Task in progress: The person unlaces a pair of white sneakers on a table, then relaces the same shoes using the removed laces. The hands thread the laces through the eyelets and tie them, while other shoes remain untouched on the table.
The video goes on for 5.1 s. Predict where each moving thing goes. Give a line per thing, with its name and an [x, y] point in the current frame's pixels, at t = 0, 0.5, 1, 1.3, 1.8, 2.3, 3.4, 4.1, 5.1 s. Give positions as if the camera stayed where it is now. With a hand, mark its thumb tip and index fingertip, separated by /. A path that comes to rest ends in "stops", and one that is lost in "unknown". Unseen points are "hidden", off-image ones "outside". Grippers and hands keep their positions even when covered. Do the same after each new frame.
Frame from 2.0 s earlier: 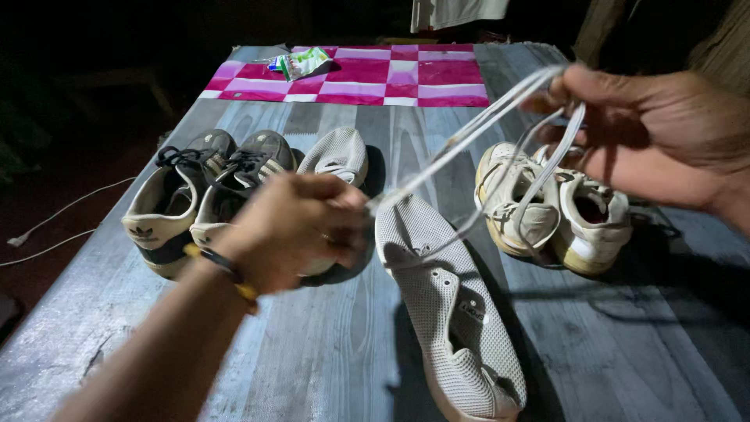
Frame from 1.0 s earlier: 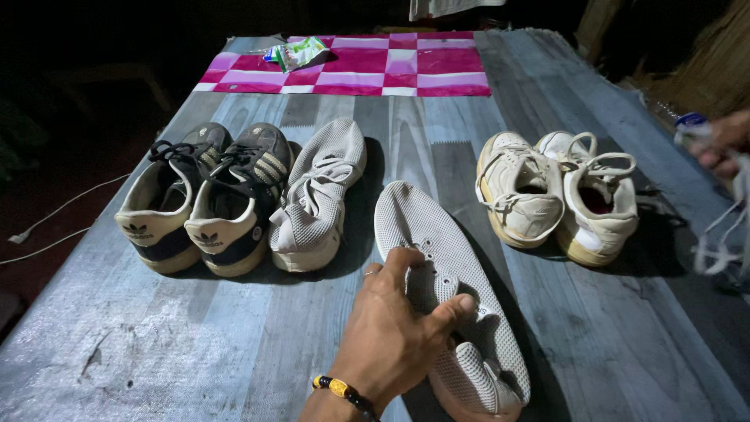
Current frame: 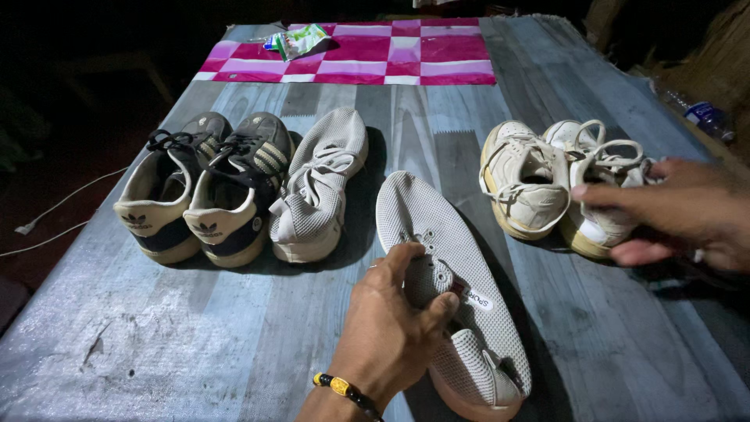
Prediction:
white mesh sneaker: [455, 288] [453, 291] [452, 279] [457, 269] [537, 249] [572, 270] [574, 281] stops
white mesh sneaker with red label: [319, 185] [319, 185] [319, 185] [319, 185] [319, 185] [319, 185] [393, 240] [416, 261] [413, 258]
white shoelace: [316, 171] [316, 171] [316, 171] [316, 171] [316, 171] [316, 171] [316, 171] [432, 224] [413, 213]
cream leather sneaker: [523, 179] [507, 165] [495, 116] [502, 115] stops
cream leather sneaker: [601, 188] [571, 156] [555, 110] [565, 117] stops
left hand: [451, 298]/[421, 253] [450, 300]/[419, 251] [456, 296]/[406, 244] [440, 295]/[405, 262] [526, 256]/[506, 237] [567, 275]/[526, 256] [443, 303]/[434, 252] [426, 215]/[414, 212] [217, 141]/[219, 146]
right hand: [584, 194]/[634, 199] [517, 185]/[604, 174] [511, 133]/[546, 137] [521, 171]/[600, 117] [550, 237]/[559, 212] [593, 262]/[599, 237] [443, 233]/[443, 217] [445, 246]/[445, 240] [607, 181]/[615, 180]

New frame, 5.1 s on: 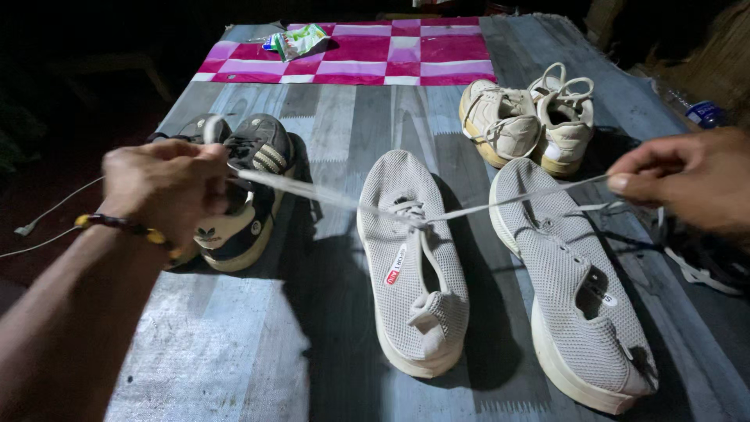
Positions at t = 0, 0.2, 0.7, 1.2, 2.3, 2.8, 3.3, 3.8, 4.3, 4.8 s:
white mesh sneaker with red label: [412, 264] [412, 264] [412, 264] [421, 267] [420, 264] [420, 265] [419, 268] [435, 269] stops
white shoelace: [415, 218] [416, 218] [405, 225] [402, 225] [458, 190] [416, 220] [425, 218] [434, 219] [448, 202] [428, 209]
left hand: [218, 147]/[221, 152] [213, 143]/[212, 153] [397, 246]/[383, 260] [405, 244]/[403, 257] [408, 233]/[417, 217] [393, 217]/[397, 234] [432, 243]/[394, 229] [411, 247]/[403, 215] [441, 215]/[428, 206] [429, 222]/[395, 225]
right hand: [611, 185]/[620, 184] [610, 182]/[617, 179] [430, 254]/[440, 241] [417, 252]/[433, 255] [550, 76]/[571, 73] [435, 244]/[462, 228] [452, 237]/[461, 245] [479, 234]/[480, 248] [472, 225]/[444, 184] [438, 203]/[434, 198]

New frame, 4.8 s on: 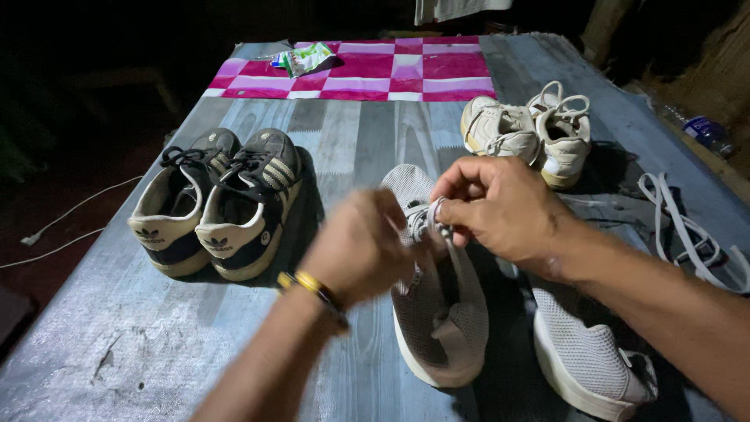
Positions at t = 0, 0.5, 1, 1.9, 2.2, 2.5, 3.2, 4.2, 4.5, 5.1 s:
white shoelace: [429, 218] [455, 215] [468, 221] [439, 226] [439, 223] [440, 226] [426, 211] [384, 227] [425, 218] [432, 220]
left hand: [430, 231]/[397, 233] [409, 264]/[407, 274] [406, 266]/[404, 279] [426, 269]/[424, 239] [443, 267]/[426, 226] [430, 233]/[422, 225] [412, 182]/[415, 196] [234, 157]/[237, 177] [405, 212]/[365, 206] [405, 248]/[386, 250]
right hand: [438, 213]/[434, 208] [498, 157]/[516, 181] [633, 59]/[647, 105] [449, 262]/[474, 256] [453, 248]/[475, 253] [455, 251]/[480, 255] [475, 246]/[493, 257] [466, 247]/[491, 260] [458, 234]/[480, 232] [477, 225]/[494, 212]

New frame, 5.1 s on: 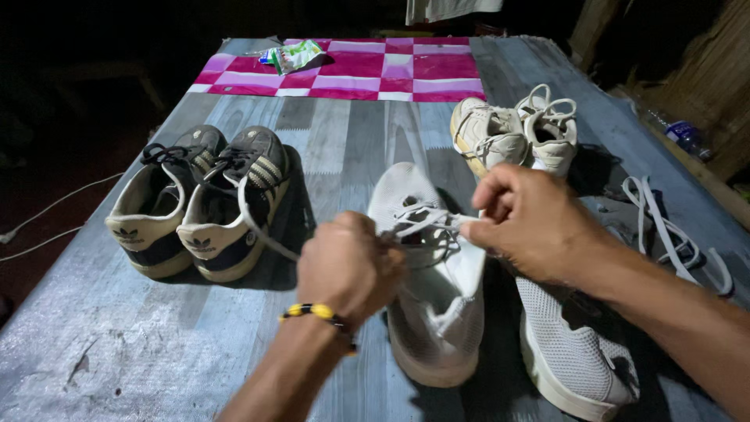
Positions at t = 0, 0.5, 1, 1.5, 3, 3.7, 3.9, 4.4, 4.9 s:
white mesh sneaker with red label: [429, 277] [425, 277] [420, 284] [414, 281] [418, 282] stops
white shoelace: [420, 223] [416, 225] [403, 228] [409, 224] [430, 223] [401, 187] [403, 222] [375, 226] [366, 225]
left hand: [393, 250]/[373, 253] [370, 244]/[366, 264] [381, 238]/[381, 257] [374, 239]/[379, 258] [408, 245]/[414, 235] [358, 143]/[367, 160] [355, 184]/[356, 214] [258, 162]/[264, 192] [152, 148]/[152, 156]
right hand: [465, 228]/[483, 215] [477, 244]/[490, 228] [412, 241]/[417, 227] [430, 214]/[456, 239] [441, 268]/[463, 254] [464, 246]/[486, 263] [460, 248]/[480, 265] stops

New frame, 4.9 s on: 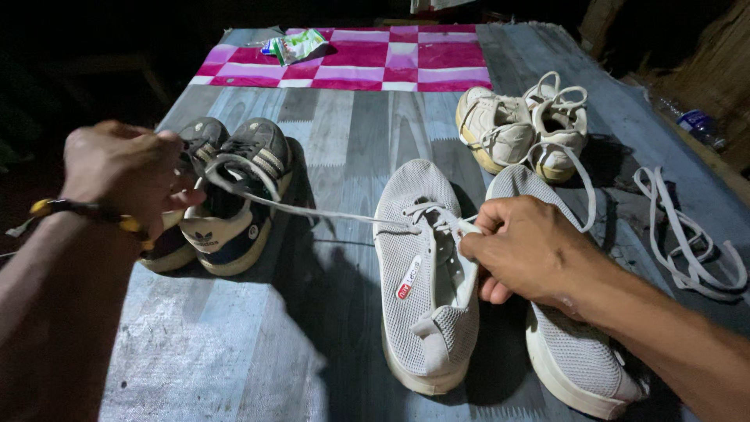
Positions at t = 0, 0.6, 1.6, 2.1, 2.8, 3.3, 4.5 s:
white shoelace: [369, 219] [331, 214] [443, 213] [444, 204] [440, 193] [461, 202] [437, 218]
left hand: [155, 144]/[155, 152] [437, 225]/[438, 202] [424, 220]/[428, 216] [446, 190]/[421, 217] [382, 251]/[386, 262] [400, 252]/[391, 235] [433, 248]/[426, 235]
right hand: [465, 245]/[482, 260] [478, 246]/[475, 252] [469, 237]/[478, 245] [438, 219]/[438, 198] [472, 88]/[499, 110] [603, 99]/[582, 120] [456, 255]/[478, 258]

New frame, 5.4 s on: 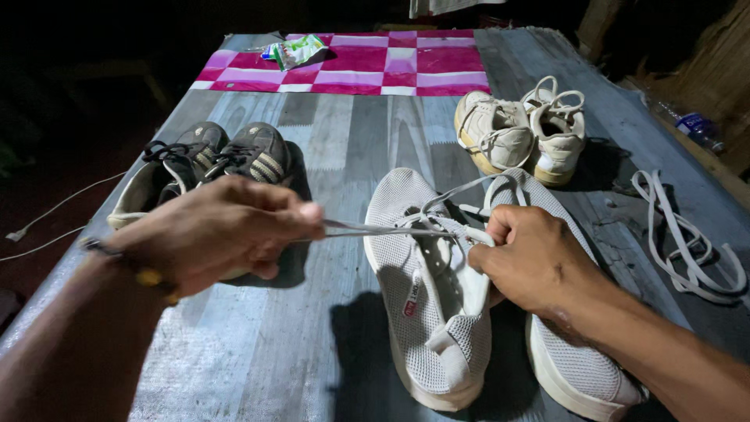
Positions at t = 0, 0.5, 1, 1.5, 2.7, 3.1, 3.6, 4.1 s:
white shoelace: [404, 227] [409, 225] [436, 200] [432, 200] [433, 214] [430, 212] [414, 222] [420, 216]
left hand: [302, 224]/[294, 248] [202, 176]/[183, 186] [426, 210]/[406, 200] [419, 165]/[423, 184] [414, 220]/[422, 211] [415, 223]/[426, 213] [420, 215]/[426, 211] [442, 226]/[401, 207]
right hand: [469, 253]/[489, 260] [458, 254]/[481, 260] [451, 237]/[463, 232] [459, 235]/[467, 231] [453, 235]/[465, 228] [452, 238]/[467, 234] [452, 239]/[467, 239] [440, 210]/[440, 219]

